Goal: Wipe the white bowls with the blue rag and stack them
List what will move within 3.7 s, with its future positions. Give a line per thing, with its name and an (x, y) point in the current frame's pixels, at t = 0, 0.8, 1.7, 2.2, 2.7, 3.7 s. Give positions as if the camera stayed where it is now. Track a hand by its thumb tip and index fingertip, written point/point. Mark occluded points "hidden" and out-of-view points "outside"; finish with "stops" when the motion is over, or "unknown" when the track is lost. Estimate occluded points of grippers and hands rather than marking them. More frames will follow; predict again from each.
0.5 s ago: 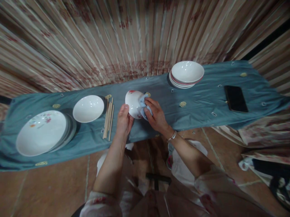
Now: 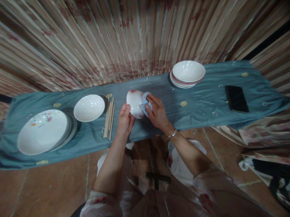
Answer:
blue rag: (146, 104) (149, 108) (148, 105) (143, 105) (145, 103) (149, 112)
right hand: (146, 106)/(143, 98) (148, 108)/(145, 105) (148, 107)/(145, 102) (146, 111)/(141, 101) (147, 103)/(143, 95) (153, 109)/(150, 111)

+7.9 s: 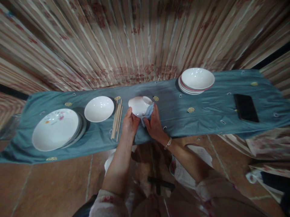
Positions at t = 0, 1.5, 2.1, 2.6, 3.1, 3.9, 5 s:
white bowl with red flower pattern: (139, 107) (154, 107) (155, 108) (150, 110) (148, 111) (143, 111) (138, 109)
blue rag: (149, 113) (150, 111) (165, 104) (159, 106) (158, 107) (157, 109) (148, 116)
right hand: (144, 119)/(151, 105) (151, 111)/(145, 100) (166, 97)/(158, 95) (161, 99)/(155, 96) unknown

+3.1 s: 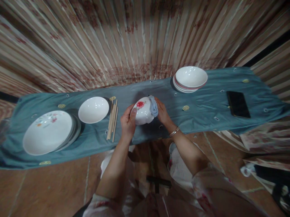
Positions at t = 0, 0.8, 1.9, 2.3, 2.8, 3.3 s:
white bowl with red flower pattern: (143, 110) (138, 111) (134, 109) (133, 108) (143, 105) (149, 109)
blue rag: (153, 106) (152, 109) (144, 116) (141, 113) (150, 106) (161, 114)
left hand: (135, 108)/(137, 106) (129, 108)/(132, 107) (122, 105)/(126, 103) (126, 103)/(129, 103) (143, 107)/(143, 105) (156, 116)/(158, 111)

